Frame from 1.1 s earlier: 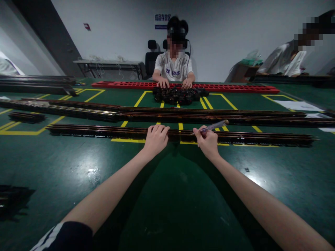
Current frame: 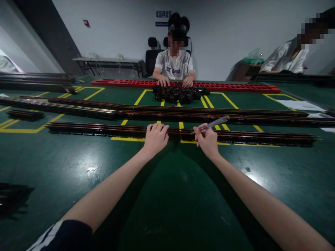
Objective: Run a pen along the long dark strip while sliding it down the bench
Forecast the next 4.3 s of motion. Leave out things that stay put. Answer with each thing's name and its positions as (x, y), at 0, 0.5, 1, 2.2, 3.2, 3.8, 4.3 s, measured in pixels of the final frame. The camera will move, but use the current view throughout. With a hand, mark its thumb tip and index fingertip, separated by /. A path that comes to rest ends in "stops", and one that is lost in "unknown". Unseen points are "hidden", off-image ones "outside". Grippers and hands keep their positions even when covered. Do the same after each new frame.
long dark strip bundle: (181, 134) (181, 134) (180, 134) (177, 134) (177, 134) (173, 134) (170, 134)
left hand: (166, 132)/(169, 128) (167, 132)/(170, 127) (165, 132)/(170, 127) (174, 136)/(172, 128) (173, 134)/(172, 128) (169, 133)/(171, 127) (167, 133)/(172, 128)

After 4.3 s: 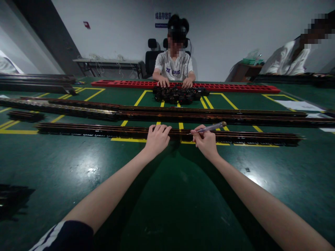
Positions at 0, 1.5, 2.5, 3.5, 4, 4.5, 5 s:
long dark strip bundle: (170, 135) (168, 134) (163, 134) (163, 134) (163, 134) (160, 133) (159, 133)

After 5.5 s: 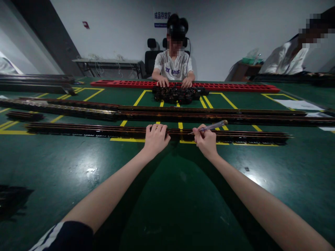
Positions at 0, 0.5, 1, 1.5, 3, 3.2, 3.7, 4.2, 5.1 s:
long dark strip bundle: (158, 133) (157, 134) (158, 133) (156, 133) (151, 133) (151, 133) (149, 133) (147, 133) (144, 133)

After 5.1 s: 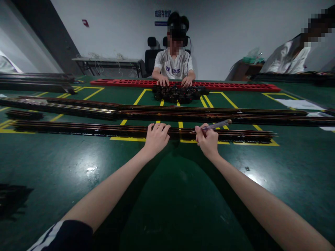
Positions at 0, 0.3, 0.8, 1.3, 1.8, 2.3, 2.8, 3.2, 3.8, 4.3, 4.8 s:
long dark strip bundle: (144, 132) (144, 132) (143, 131) (138, 131) (138, 132) (138, 132) (135, 131) (132, 131) (131, 131) (131, 131) (127, 130)

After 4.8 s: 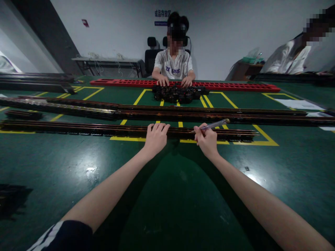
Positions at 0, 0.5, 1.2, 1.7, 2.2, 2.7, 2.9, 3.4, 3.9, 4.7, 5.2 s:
long dark strip bundle: (127, 130) (127, 130) (124, 131) (124, 131) (122, 131) (119, 131) (119, 130) (119, 130) (117, 130) (114, 130) (109, 130)
left hand: (164, 133)/(169, 126) (164, 132)/(169, 127) (167, 134)/(171, 126) (171, 133)/(169, 127) (170, 133)/(169, 127) (167, 132)/(170, 127) (167, 132)/(169, 127) (167, 132)/(170, 127) (166, 132)/(170, 127) (164, 133)/(170, 126) (159, 132)/(168, 126)

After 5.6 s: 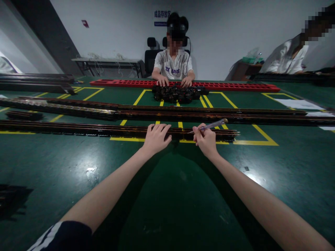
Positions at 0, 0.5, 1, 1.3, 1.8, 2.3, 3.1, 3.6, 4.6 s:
long dark strip bundle: (108, 130) (109, 130) (105, 130) (105, 130) (105, 130) (104, 130) (104, 130) (97, 130) (98, 130)
left hand: (170, 135)/(170, 126) (169, 133)/(169, 128) (167, 133)/(170, 127) (167, 132)/(169, 128) (167, 132)/(169, 128) (167, 132)/(170, 127) (165, 133)/(170, 127) (161, 132)/(169, 127) (171, 134)/(169, 127)

